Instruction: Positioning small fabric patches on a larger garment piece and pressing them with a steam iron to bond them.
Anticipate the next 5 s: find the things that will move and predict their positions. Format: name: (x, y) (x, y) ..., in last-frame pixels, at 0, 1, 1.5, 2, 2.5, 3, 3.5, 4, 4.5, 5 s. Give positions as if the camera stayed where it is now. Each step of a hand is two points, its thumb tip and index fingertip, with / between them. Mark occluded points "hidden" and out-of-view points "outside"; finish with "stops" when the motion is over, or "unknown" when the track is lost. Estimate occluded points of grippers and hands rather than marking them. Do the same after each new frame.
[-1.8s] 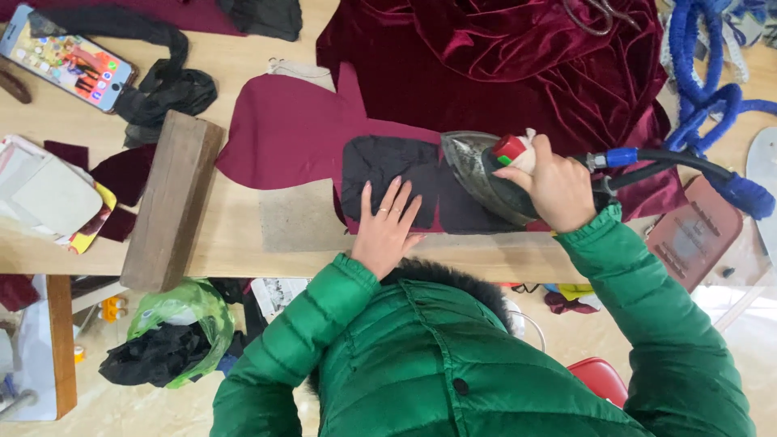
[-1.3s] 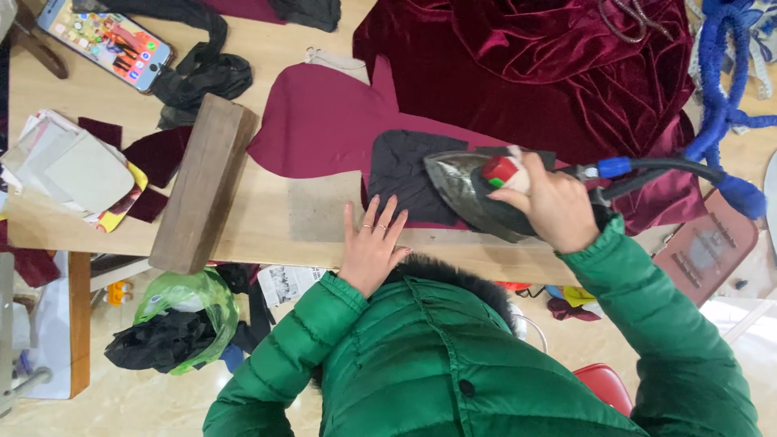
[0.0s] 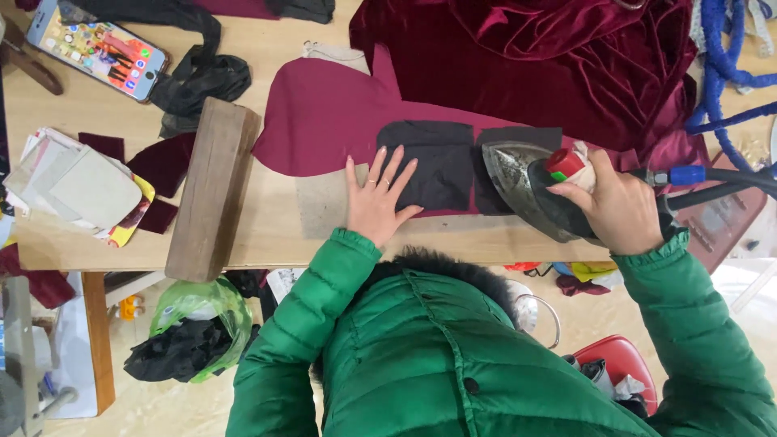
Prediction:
steam iron with red handle: (561, 188) (471, 161) (470, 151) (489, 142) (518, 191) (445, 149) (432, 147) stops
left hand: (422, 207)/(416, 159) (429, 218)/(413, 170) (428, 245)/(436, 201) (429, 238)/(436, 199) (425, 206)/(412, 180) (406, 219)/(394, 190) (436, 238)/(437, 204) (443, 244)/(448, 213) (448, 239)/(454, 205) (443, 241)/(449, 201)
right hand: (555, 193)/(590, 148) (458, 171)/(477, 135) (455, 158)/(474, 118) (471, 143)/(494, 105) (514, 203)/(526, 164) (433, 157)/(443, 112) (413, 159)/(430, 123) (418, 156)/(429, 121) stops

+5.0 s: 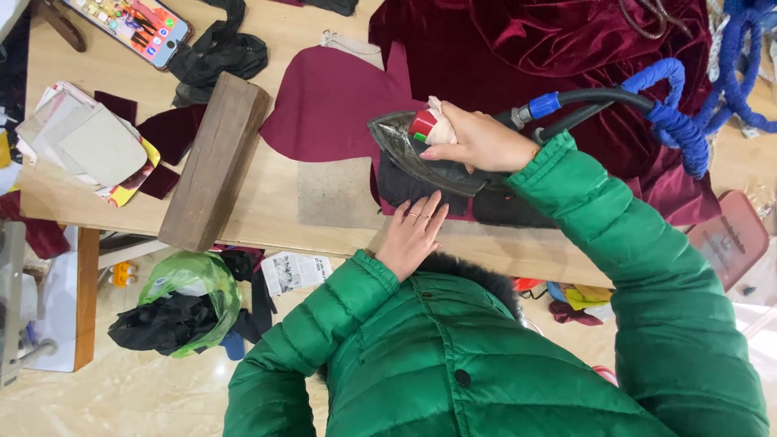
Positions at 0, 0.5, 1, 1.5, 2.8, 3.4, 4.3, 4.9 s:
steam iron with red handle: (437, 148) (437, 144) (452, 146) (435, 166) (438, 170) (441, 175) (441, 184) (440, 193)
left hand: (437, 246)/(446, 207) (437, 249)/(446, 217) (431, 261)/(443, 231) (435, 257)/(444, 235) (459, 245)/(462, 237) (390, 199)/(369, 194) (379, 197)/(370, 204) (361, 193)/(355, 191)
right hand: (421, 156)/(430, 125) (411, 149)/(437, 116) (437, 138)/(457, 85) (416, 169)/(435, 135) (417, 171)/(430, 133) (418, 176)/(434, 141) (425, 192)/(438, 170) (427, 215)/(435, 186)

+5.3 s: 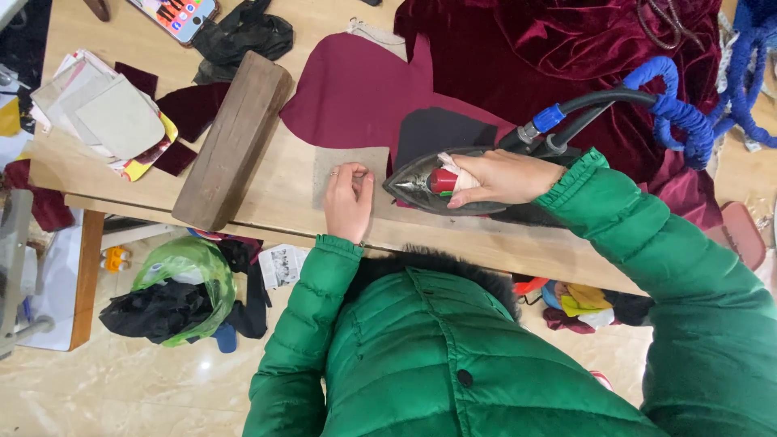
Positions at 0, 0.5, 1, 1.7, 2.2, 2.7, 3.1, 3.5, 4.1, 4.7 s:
steam iron with red handle: (459, 182) (464, 185) (445, 169) (462, 165) (469, 163) (449, 170) (451, 167) (451, 164) (453, 153) (456, 147)
left hand: (370, 176)/(365, 173) (365, 175)/(362, 171) (354, 174)/(352, 171) (414, 205)/(414, 196) (464, 255)/(461, 247) (462, 249)/(469, 244) (457, 241)/(460, 238) (458, 240)/(460, 236) (450, 244)/(452, 236) (426, 219)/(424, 192)
right hand: (449, 207)/(456, 184) (456, 215)/(465, 192) (428, 183)/(443, 161) (413, 183)/(438, 133) (418, 183)/(434, 132) (426, 186)/(445, 163) (427, 188)/(442, 151) (423, 185)/(443, 148) (428, 157)/(456, 131) (430, 144)/(461, 125)

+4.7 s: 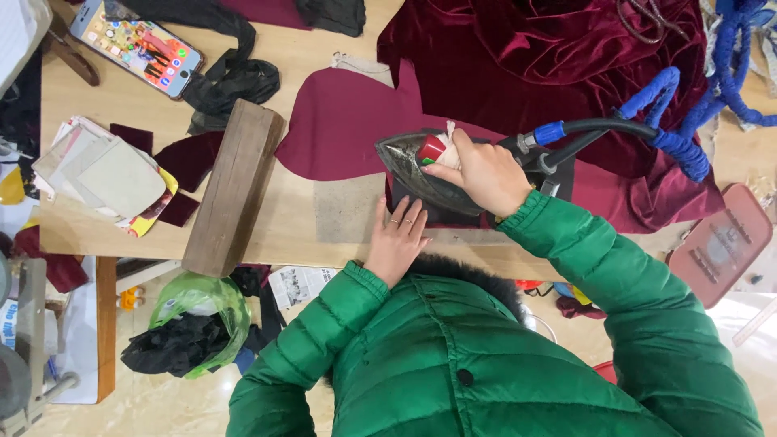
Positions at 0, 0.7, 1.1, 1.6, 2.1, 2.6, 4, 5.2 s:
steam iron with red handle: (452, 170) (451, 173) (493, 189) (498, 201) (495, 199) (492, 200) (528, 236) (545, 170)
left hand: (430, 237)/(425, 212) (427, 251)/(431, 224) (425, 251)/(427, 229) (417, 226)/(418, 215) (373, 196)/(370, 181) (373, 193)/(372, 178) (396, 198)/(382, 172) (463, 215)/(450, 170)
right hand: (426, 171)/(455, 147) (426, 168)/(450, 140) (471, 203)/(482, 169) (478, 230)/(490, 193) (473, 230)/(486, 193) (474, 242)/(480, 201) (511, 267)/(518, 225) (503, 172)/(535, 150)

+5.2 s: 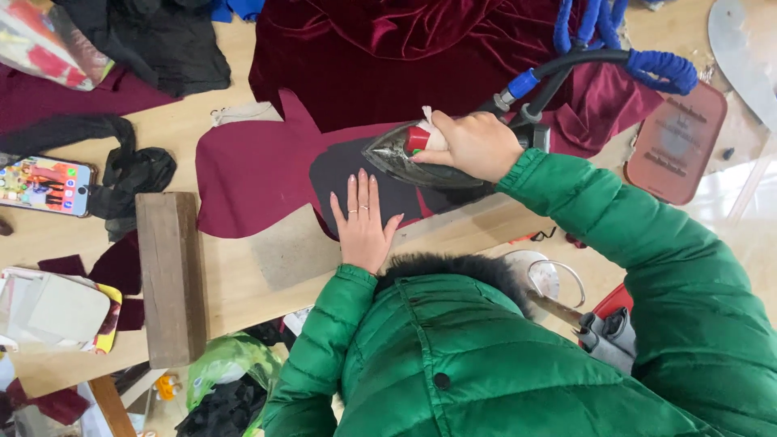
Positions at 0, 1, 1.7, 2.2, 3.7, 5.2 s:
steam iron with red handle: (443, 152) (442, 154) (486, 184) (654, 168) (694, 149) (694, 149)
burgundy velvet garment piece: (407, 83) (407, 83) (407, 83) (407, 83) (422, 82) (446, 140)
left hand: (404, 213)/(373, 177) (413, 239)/(400, 196) (409, 236)/(403, 200) (411, 178)/(405, 155) (414, 153)/(416, 139) (369, 311)/(367, 302)
right hand: (415, 164)/(439, 128) (417, 160)/(443, 130) (466, 188)/(476, 169) (660, 169)/(662, 146) (541, 139)/(542, 125) (548, 230)/(547, 228)

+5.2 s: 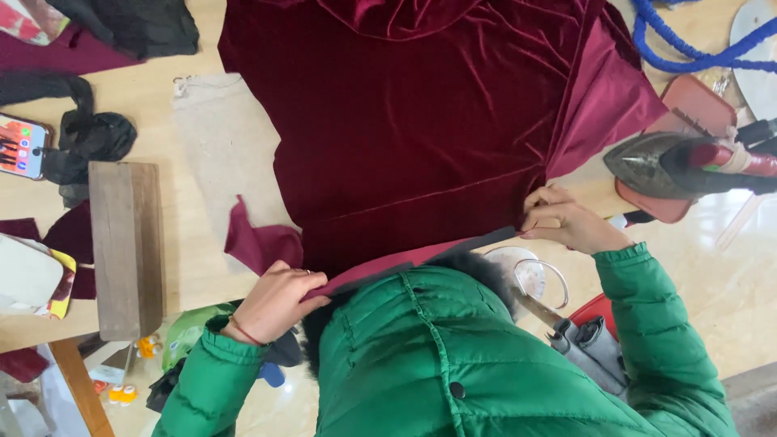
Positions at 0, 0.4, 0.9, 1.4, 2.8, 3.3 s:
burgundy velvet garment piece: (425, 131) (430, 153) (429, 148) (426, 151) (392, 157) (398, 163)
left hand: (327, 302)/(326, 292) (317, 358)/(295, 359) (305, 361)/(272, 363) (316, 338)/(328, 331) (358, 352)/(365, 349) (348, 373)/(356, 372)
right hand: (522, 237)/(522, 235) (560, 259)/(556, 259) (550, 245)/(545, 242) (531, 242)/(532, 238) (469, 244)/(498, 244) (490, 245)/(494, 237)

